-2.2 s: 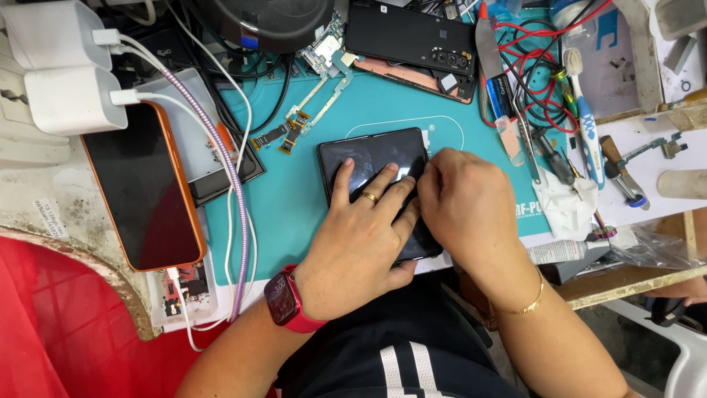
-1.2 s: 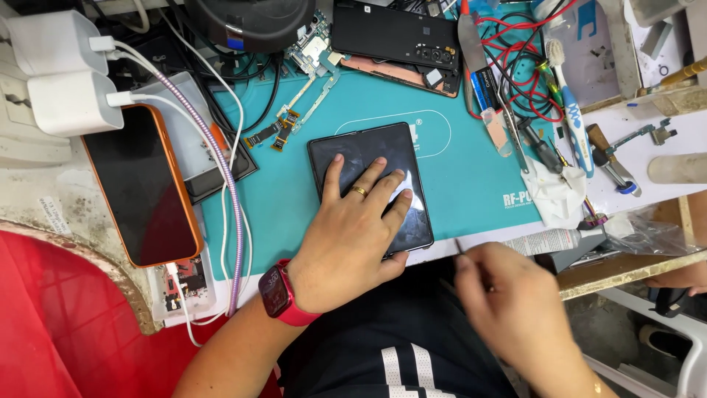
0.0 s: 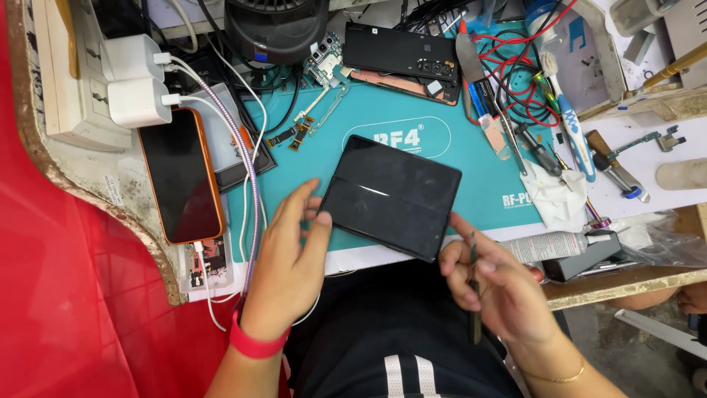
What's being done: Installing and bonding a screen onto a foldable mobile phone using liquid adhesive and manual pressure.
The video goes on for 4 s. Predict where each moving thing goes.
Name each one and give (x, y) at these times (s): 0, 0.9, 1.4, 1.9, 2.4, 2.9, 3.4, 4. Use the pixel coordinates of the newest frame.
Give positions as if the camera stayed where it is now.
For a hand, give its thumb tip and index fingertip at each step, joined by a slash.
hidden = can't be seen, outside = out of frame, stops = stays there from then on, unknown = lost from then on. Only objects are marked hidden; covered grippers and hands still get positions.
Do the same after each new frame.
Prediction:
black foldable phone: (390, 198) (375, 193) (376, 189) (376, 188) (375, 187) (372, 188) stops
metal blade pry tool: (475, 290) (487, 203) (448, 192) (444, 193) (442, 193) (438, 196) hidden hidden
left hand: (324, 216)/(317, 179) (374, 256)/(370, 218) (410, 206)/(420, 179) (409, 242)/(421, 178) stops
right hand: (480, 262)/(444, 218) (484, 199)/(477, 197) (449, 194)/(448, 206) (447, 194)/(445, 206) (445, 195)/(445, 208) (443, 196)/(443, 207) (440, 183)/(439, 191) (435, 170)/(436, 179)

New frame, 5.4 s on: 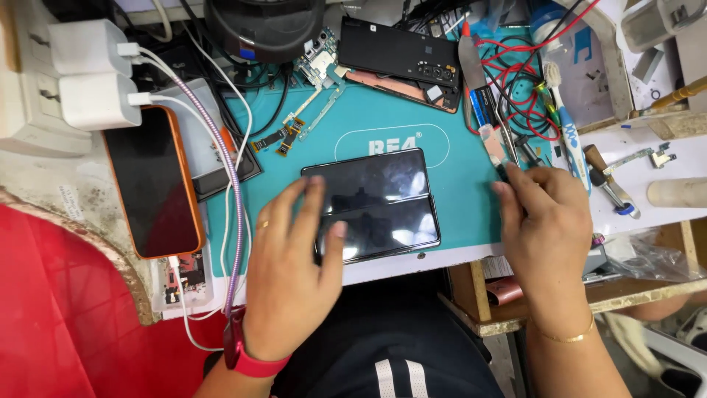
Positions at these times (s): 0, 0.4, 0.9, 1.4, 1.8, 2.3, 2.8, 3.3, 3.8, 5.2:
black foldable phone: (371, 207) (379, 211) (391, 212) (372, 212) (369, 210) (367, 209) (373, 208) stops
metal blade pry tool: (506, 179) (523, 209) (523, 209) (523, 209) (523, 209) (523, 209) (522, 208) (504, 251) (461, 276) (462, 269)
left hand: (344, 225)/(325, 180) (318, 207)/(294, 159) (390, 161)/(385, 126) (389, 276)/(390, 246) (388, 272)/(387, 244) (387, 271)/(385, 243) (403, 272)/(403, 253) (394, 260)/(409, 262) (399, 261)/(411, 263) (412, 253)/(424, 256)
right hand: (503, 185)/(507, 169) (470, 279)/(437, 237) (425, 303)/(402, 278) (420, 260)/(420, 259) (425, 254)/(419, 256) (433, 251)/(426, 252) (521, 224)/(530, 208) (517, 276)/(512, 249) (472, 296)/(465, 271) (474, 287)/(471, 264)

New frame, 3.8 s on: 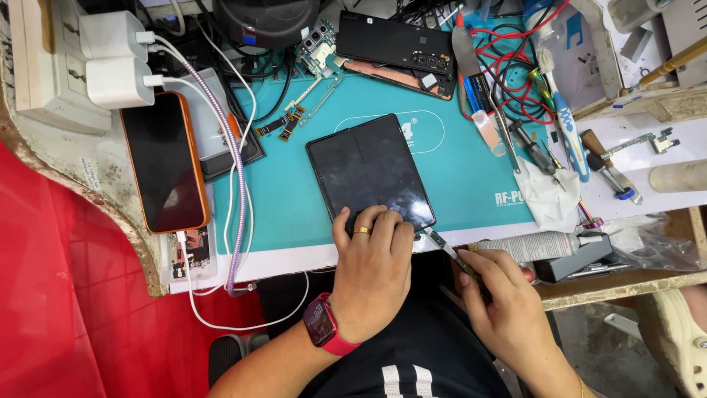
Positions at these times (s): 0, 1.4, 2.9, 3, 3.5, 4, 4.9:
metal blade pry tool: (458, 261) (459, 254) (448, 231) (448, 231) (442, 225) (439, 222) (432, 205)
left hand: (393, 239)/(404, 240) (406, 230)/(417, 234) (409, 228)/(417, 228) (409, 228)/(417, 227) (415, 226)/(417, 229) (415, 224)/(417, 229) (412, 224)/(414, 235)
right hand: (466, 276)/(460, 252) (469, 269)/(465, 245) (454, 238)/(455, 251) (454, 238)/(455, 252) (449, 237)/(454, 251) (450, 236)/(461, 255) (439, 213)/(453, 235)

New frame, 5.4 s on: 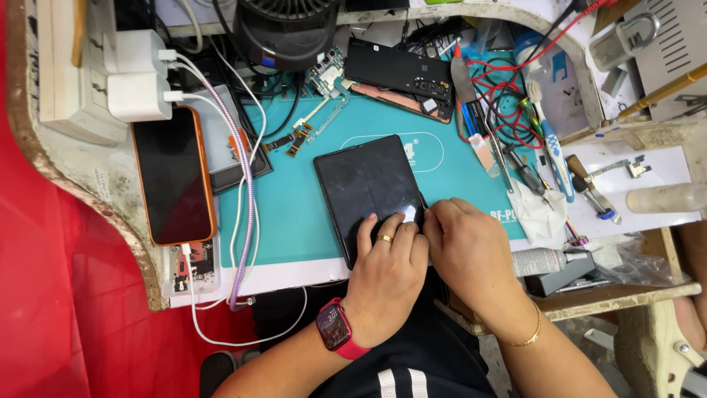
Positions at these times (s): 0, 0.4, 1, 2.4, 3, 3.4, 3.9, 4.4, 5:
metal blade pry tool: (431, 218) (430, 215) (429, 210) (523, 210) stops
left hand: (407, 244)/(416, 252) (405, 245)/(414, 250) (407, 244)/(415, 248) (350, 195)/(343, 162) (355, 253)/(367, 260) (370, 256)/(367, 257) stops
right hand: (430, 211)/(446, 232) (418, 175)/(435, 197) (436, 220)/(450, 237) (452, 264)/(430, 231) (425, 266)/(424, 260) (384, 260)/(391, 263) (385, 257)/(385, 261) stops

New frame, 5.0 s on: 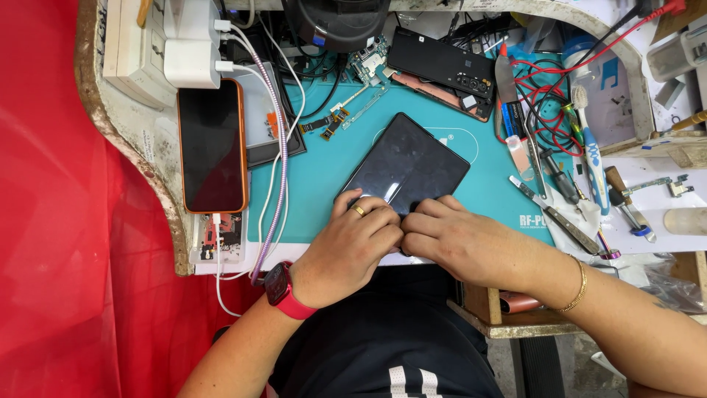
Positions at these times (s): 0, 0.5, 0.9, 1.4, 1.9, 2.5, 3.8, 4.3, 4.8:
left hand: (394, 240)/(393, 245) (398, 249)/(405, 251) (401, 248)/(404, 249) (402, 249)/(405, 248) (355, 239)/(316, 190) (375, 216)/(371, 188) (363, 239)/(378, 235) stops
right hand: (414, 247)/(412, 251) (434, 231)/(437, 231) (433, 227)/(424, 232) (433, 225)/(423, 231) (483, 189)/(473, 161) (481, 232)/(479, 212) (406, 232)/(399, 234) (423, 231)/(418, 233) (435, 231)/(429, 232)

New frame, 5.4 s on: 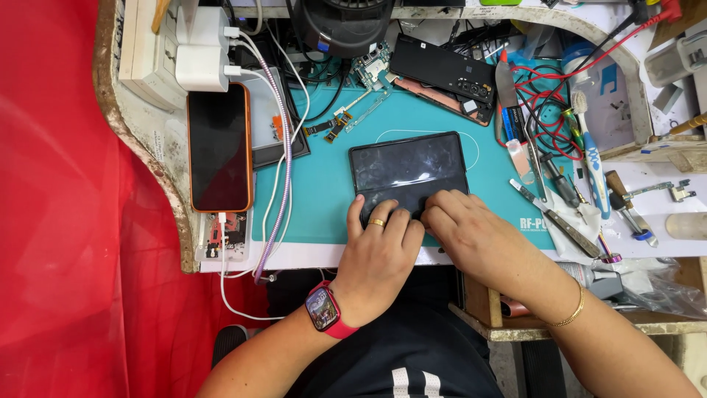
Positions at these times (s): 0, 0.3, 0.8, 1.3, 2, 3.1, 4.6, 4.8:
left hand: (404, 228)/(412, 229) (402, 225)/(411, 227) (402, 226)/(410, 226) (401, 226)/(410, 225) (416, 226)/(424, 222) (426, 227)/(433, 222) (441, 223)/(449, 220) (441, 224)/(450, 220)
right hand: (429, 226)/(436, 230) (434, 225)/(441, 228) (440, 225)/(447, 228) (443, 224)/(448, 227) (462, 224)/(462, 220) (487, 207)/(481, 206) (476, 217)/(476, 219) (485, 221)/(484, 217)

